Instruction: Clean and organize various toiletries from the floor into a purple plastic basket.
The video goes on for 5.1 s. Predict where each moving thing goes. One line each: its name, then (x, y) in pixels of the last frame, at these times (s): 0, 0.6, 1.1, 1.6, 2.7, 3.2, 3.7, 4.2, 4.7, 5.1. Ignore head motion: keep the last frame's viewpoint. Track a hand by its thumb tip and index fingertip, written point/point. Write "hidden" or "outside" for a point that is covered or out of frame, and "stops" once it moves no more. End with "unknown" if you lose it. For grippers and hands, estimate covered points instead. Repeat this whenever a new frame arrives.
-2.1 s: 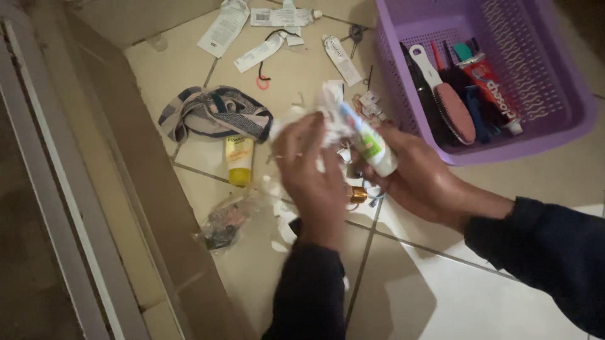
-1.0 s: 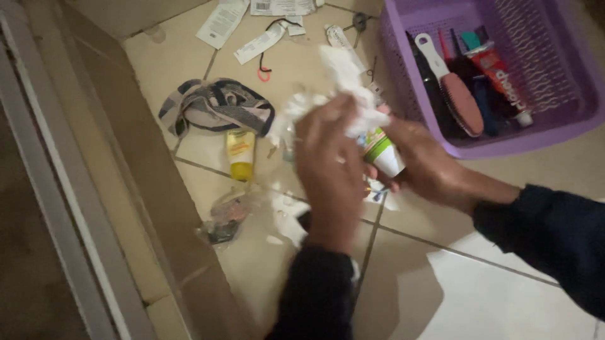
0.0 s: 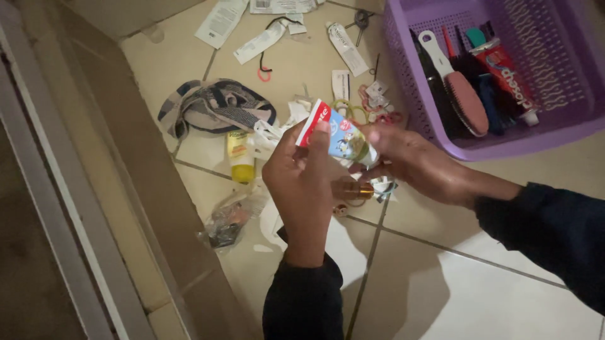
Colgate kids toothpaste tube: (338, 135) (366, 78) (488, 42) (495, 34) (504, 55) (504, 72) (505, 87) (497, 88) stops
left hand: (325, 130)/(323, 121) (312, 120)/(302, 98) (444, 78)/(432, 38) (437, 89)/(425, 44) (436, 90)/(425, 43) (438, 85)/(428, 38) (441, 85)/(425, 44) (435, 91)/(424, 43) stops
right hand: (379, 123)/(344, 142) (391, 132)/(384, 105) (497, 77)/(503, 64) (499, 65)/(506, 47) (518, 85)/(538, 74) (505, 94)/(528, 88) (500, 119)/(523, 109) (504, 111)/(514, 108) (498, 114)/(521, 121) (506, 96)/(530, 106)

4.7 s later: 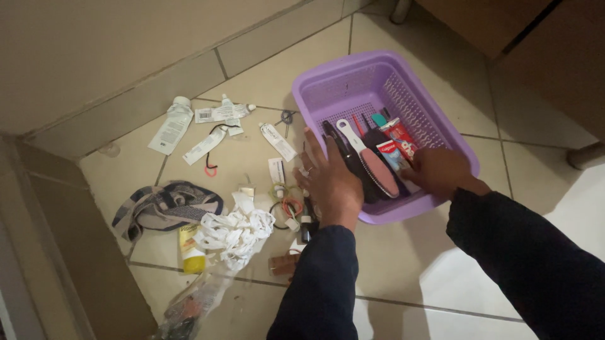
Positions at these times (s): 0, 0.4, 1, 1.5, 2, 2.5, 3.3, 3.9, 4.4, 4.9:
Colgate kids toothpaste tube: (395, 159) (394, 160) (361, 185) stops
crumpled white wipe: (236, 233) (236, 233) (236, 233) (243, 221) (176, 239) (168, 182) (133, 200) stops
striped grey and navy cloth: (167, 209) (167, 209) (167, 209) (167, 209) (167, 209) (167, 209) (110, 244) (162, 248) (238, 242) (211, 215)
yellow-capped face wash tube: (192, 248) (192, 248) (192, 248) (192, 248) (192, 248) (192, 248) (192, 248) (192, 248) (282, 215) (260, 193)
left hand: (344, 167)/(328, 136) (346, 169)/(328, 136) (303, 223)/(284, 197) (263, 236)/(226, 212) (199, 246)/(181, 225) (157, 162)/(154, 167) (71, 291)/(82, 252) (209, 241)/(168, 231) (250, 267)/(227, 224) (237, 231)/(216, 219)
right hand: (402, 176)/(420, 179) (401, 163)/(422, 167) (335, 195)/(339, 188) (310, 246)/(305, 236) (310, 249)/(305, 239) (305, 254)/(293, 235) (257, 226)/(228, 216) (255, 246)/(232, 221) (285, 209)/(273, 205) (287, 183)/(276, 200)

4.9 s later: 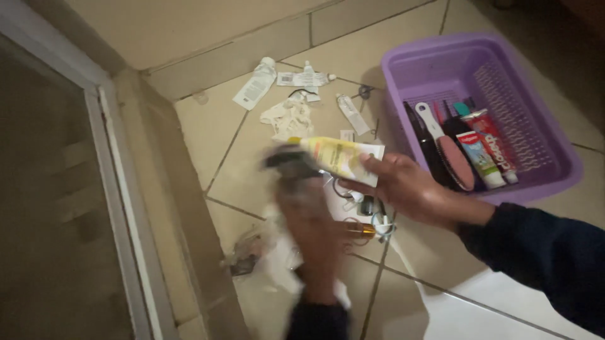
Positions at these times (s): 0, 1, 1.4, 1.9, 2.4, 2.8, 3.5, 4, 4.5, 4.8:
striped grey and navy cloth: (295, 168) (314, 175) (290, 165) (298, 182) (334, 188) (314, 158) (265, 147) hidden hidden hidden
yellow-capped face wash tube: (338, 158) (331, 153) (328, 157) (311, 161) (366, 155) (366, 131) (364, 141) (370, 163) (367, 162) (361, 149)
left hand: (315, 188)/(297, 174) (284, 181)/(301, 156) (270, 180)/(286, 155) (329, 175)/(312, 163) (358, 199)/(350, 182) (350, 169)/(353, 160) (272, 161)/(260, 151) (315, 150)/(298, 129) (298, 144)/(300, 124) (265, 120)/(264, 105)
right hand: (364, 154)/(348, 170) (373, 154)/(353, 179) (368, 160)/(351, 184) (362, 170)/(362, 200) (358, 155)/(350, 166) (365, 132)/(346, 141) (372, 122)/(357, 132) (383, 133)/(358, 157) (375, 145)/(350, 161) (372, 133)/(348, 148)

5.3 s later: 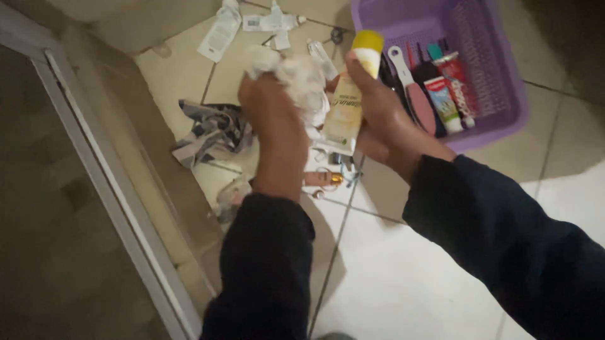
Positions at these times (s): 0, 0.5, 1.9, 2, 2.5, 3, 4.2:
yellow-capped face wash tube: (351, 94) (418, 12) hidden hidden hidden hidden hidden
left hand: (269, 65)/(276, 58) outside unknown
right hand: (353, 57)/(334, 84) outside unknown

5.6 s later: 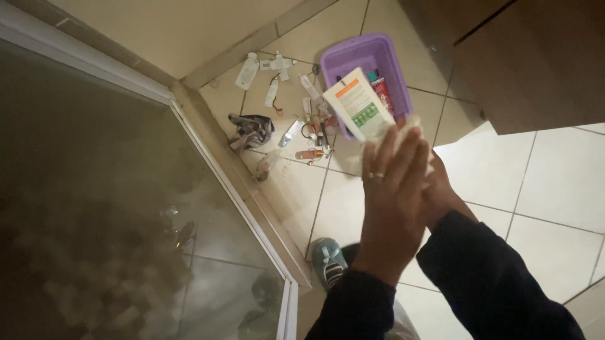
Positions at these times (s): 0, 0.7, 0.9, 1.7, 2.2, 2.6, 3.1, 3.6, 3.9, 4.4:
crumpled white wipe: (406, 146) (364, 102) (366, 120) (369, 146) (316, 114) (363, 154) (362, 127) (375, 141) (389, 153) (361, 158)
yellow-capped face wash tube: (364, 111) (382, 143) (391, 136) (361, 138) (368, 159) (369, 153) (367, 148) (361, 147) (359, 131) (350, 130)
left hand: (423, 176)/(424, 142) (355, 129)/(366, 101) (393, 155)/(403, 123) (390, 159)/(395, 137) (337, 147)/(345, 117) (327, 152)/(311, 146) (358, 155)/(358, 127) (355, 163)/(368, 138) (384, 177)/(391, 156) (348, 174)/(345, 154)
right hand: (387, 159)/(382, 137) (414, 141)/(393, 141) (421, 140)/(393, 138) (401, 160)/(379, 151) (401, 158)/(382, 160) (389, 154)/(369, 146) (396, 148)/(369, 145) (393, 150)/(374, 145) (389, 148)/(371, 148) (364, 153)/(357, 157)

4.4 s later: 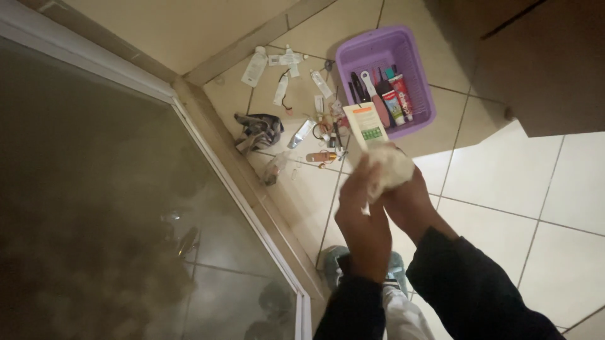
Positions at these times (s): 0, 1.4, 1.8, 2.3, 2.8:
crumpled white wipe: (388, 169) (310, 130) (354, 140) hidden hidden
yellow-capped face wash tube: (370, 134) (350, 132) (336, 122) (349, 131) (365, 120)
left hand: (373, 187)/(369, 165) (308, 142)/(308, 128) (340, 150)/(340, 139) (316, 146)/(303, 126) (271, 138)/(292, 113)
right hand: (386, 160)/(378, 163) (368, 134)/(351, 134) (346, 148)/(341, 139) (350, 148)/(344, 127) (372, 132)/(371, 111)

